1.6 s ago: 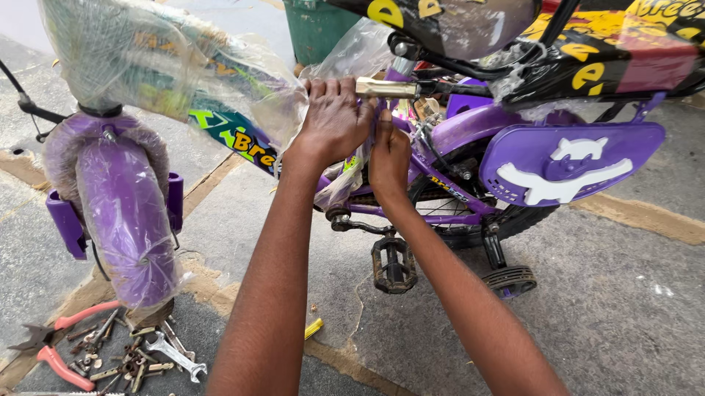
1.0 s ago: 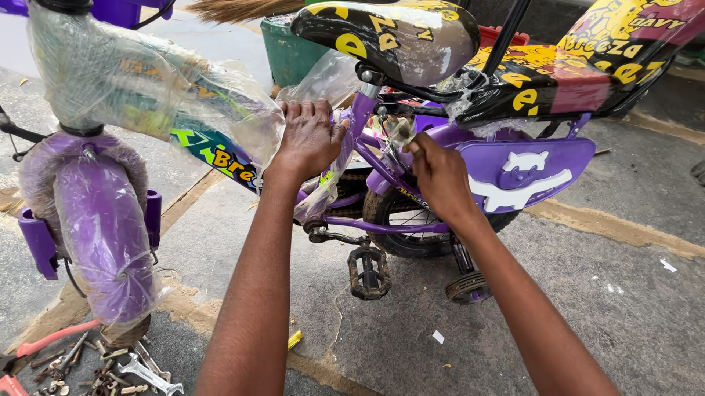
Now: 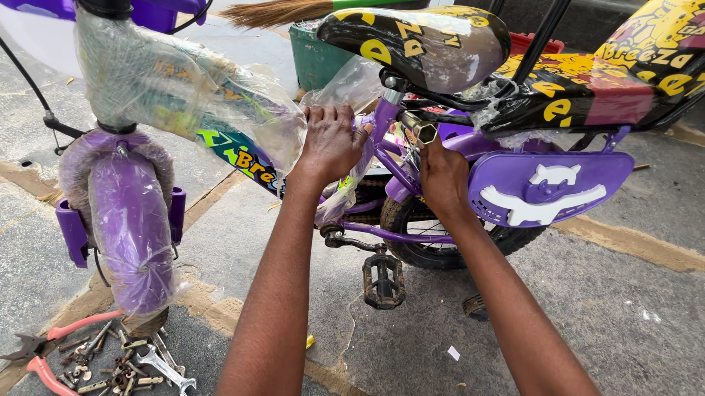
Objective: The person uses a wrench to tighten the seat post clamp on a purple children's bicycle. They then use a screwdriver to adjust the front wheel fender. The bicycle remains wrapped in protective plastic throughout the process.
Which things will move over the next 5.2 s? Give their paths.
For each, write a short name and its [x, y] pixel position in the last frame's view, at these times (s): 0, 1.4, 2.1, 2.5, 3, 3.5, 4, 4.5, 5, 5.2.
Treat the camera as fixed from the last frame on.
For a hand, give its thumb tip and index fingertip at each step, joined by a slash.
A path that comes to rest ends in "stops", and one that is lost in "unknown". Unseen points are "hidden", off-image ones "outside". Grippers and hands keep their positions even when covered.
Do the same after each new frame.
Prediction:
metal T-handle socket wrench: [420, 129] [411, 131] [415, 134] [412, 136] [410, 134] [421, 135] [428, 137] [408, 151] [426, 139] [419, 131]
left hand: [370, 128]/[345, 106] [370, 125]/[344, 103] [383, 118]/[347, 97] [377, 119]/[348, 107] [387, 117]/[366, 78] [415, 183]/[409, 89] [418, 148]/[424, 116] [401, 163]/[397, 110] [387, 136]/[373, 105] [376, 141]/[374, 101]
right hand: [423, 146]/[424, 129] [420, 152]/[424, 132] [403, 146]/[400, 145] [395, 144]/[395, 136] [391, 142]/[391, 135] [384, 157]/[371, 144] [401, 149]/[388, 142] [397, 166]/[387, 167] [409, 139]/[417, 127] [404, 132]/[412, 120]

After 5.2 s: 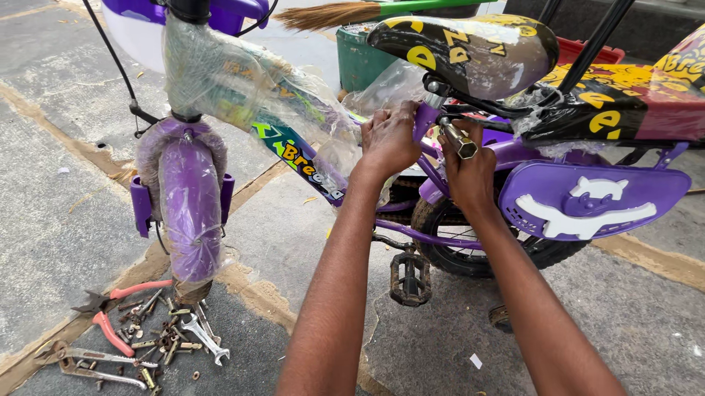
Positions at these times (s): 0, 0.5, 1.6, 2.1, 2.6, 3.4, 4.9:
left hand: [414, 144]/[416, 106] [417, 144]/[415, 107] [401, 168]/[397, 134] [400, 167]/[405, 155] [402, 166]/[404, 161] [406, 161]/[400, 158] [424, 164]/[413, 163]
right hand: [442, 139]/[452, 128] [436, 133]/[454, 121] [436, 118]/[416, 138] [484, 154]/[489, 134] [444, 176]/[450, 114] [467, 151]/[450, 115] [477, 143]/[469, 111]

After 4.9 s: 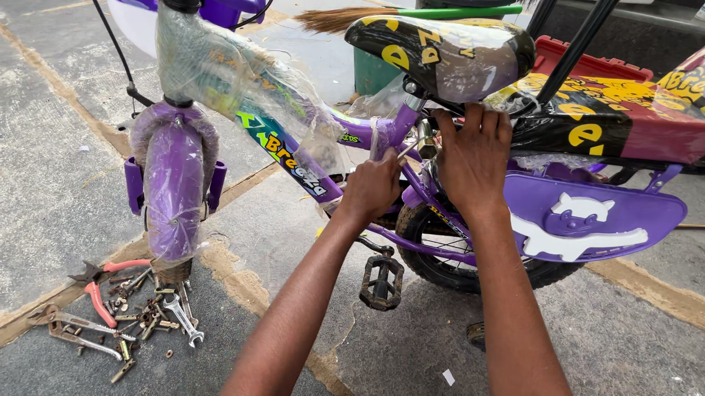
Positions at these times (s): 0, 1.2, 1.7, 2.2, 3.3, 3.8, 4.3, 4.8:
metal T-handle socket wrench: [424, 139] [419, 139] [416, 142] [419, 140] [413, 205] [377, 201] [387, 183] [399, 187]
left hand: [399, 163]/[390, 162] [377, 152]/[381, 145] [380, 142]/[385, 127] [373, 148]/[377, 112] [401, 228]/[405, 226] [376, 225]/[378, 222] [400, 200]/[398, 191] [416, 200]/[415, 192]
right hand: [448, 145]/[440, 112] [453, 147]/[440, 112] [460, 146]/[437, 114] [432, 166]/[425, 114] [453, 167]/[428, 125] [439, 169]/[428, 127] [434, 166]/[427, 128] [440, 160]/[430, 126]

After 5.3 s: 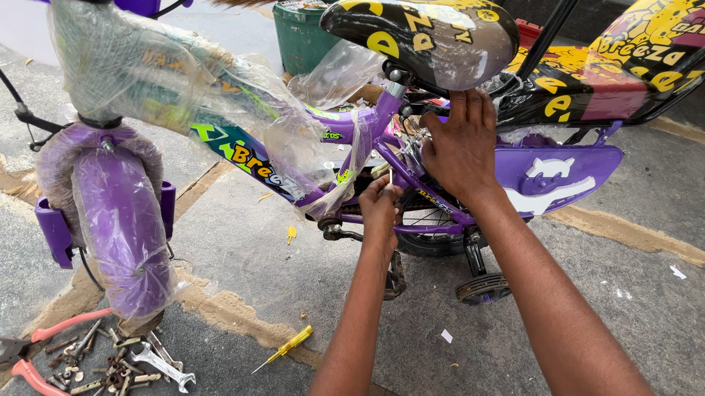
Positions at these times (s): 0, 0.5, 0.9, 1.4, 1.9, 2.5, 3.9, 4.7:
metal T-handle socket wrench: [383, 172] [374, 176] [371, 224] [408, 147] [476, 129] [387, 106] [475, 118] [497, 53]
left hand: [393, 188]/[392, 176] [390, 192]/[393, 185] [396, 242]/[393, 233] [409, 181]/[406, 169] [458, 167]/[446, 163] [360, 86]/[371, 68] unknown
right hand: [430, 141]/[427, 124] [429, 153]/[425, 128] [425, 143]/[428, 123] [421, 161]/[434, 125] [453, 127]/[445, 124] [400, 121]/[414, 115] [454, 129]/[439, 124] [457, 62]/[449, 55]

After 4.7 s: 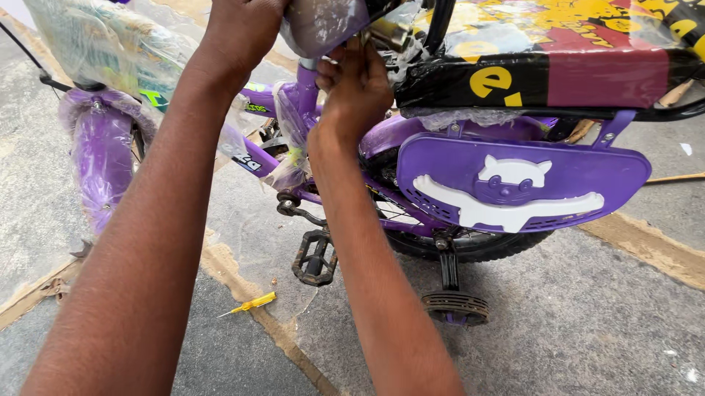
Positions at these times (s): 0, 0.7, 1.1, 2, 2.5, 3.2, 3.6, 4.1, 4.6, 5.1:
metal T-handle socket wrench: [381, 33] [357, 47] [361, 43] [360, 44] [325, 119] [299, 104] [308, 107] [306, 105] [329, 110] [311, 110]
left hand: [280, 28]/[277, 38] [282, 61]/[287, 36] [281, 42]/[298, 34] [275, 45]/[288, 26] [279, 52]/[283, 29] [295, 67]/[301, 66] [284, 66]/[286, 74] [290, 79]/[303, 78] [285, 85]/[300, 74] [290, 86]/[302, 60]
right hand: [352, 43]/[347, 35] [336, 41]/[332, 44] [336, 29]/[324, 33] [329, 58]/[319, 63] [310, 130]/[307, 127] [281, 111]/[277, 124] [292, 104]/[273, 121] [294, 103]/[281, 133] [322, 110]/[304, 132] [295, 107]/[289, 108]

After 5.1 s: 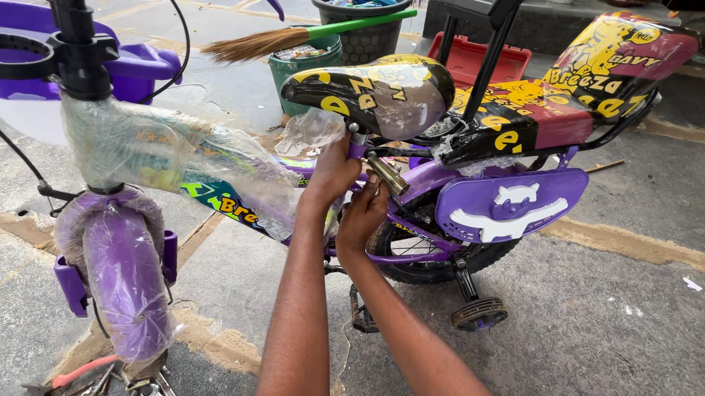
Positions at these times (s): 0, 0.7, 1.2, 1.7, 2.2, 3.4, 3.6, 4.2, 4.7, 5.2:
metal T-handle socket wrench: [386, 175] [378, 173] [380, 172] [374, 174] [372, 175] [368, 176] [335, 153] [352, 238] [384, 212] [383, 191]
left hand: [351, 159]/[351, 137] [349, 166]/[349, 134] [345, 174]/[347, 140] [333, 204]/[317, 185] [333, 213]/[328, 171] [348, 187]/[337, 154] [325, 167]/[331, 159] [359, 247]/[343, 227] [373, 227]/[378, 208] [366, 202]/[374, 196]
right hand: [375, 175]/[360, 176] [368, 175]/[352, 179] [368, 174]/[348, 179] [365, 169]/[345, 179] [346, 181]/[340, 179] [367, 190]/[385, 146] [361, 190]/[393, 154] [368, 189]/[397, 156] [399, 177]/[400, 160] [399, 182]/[401, 157]

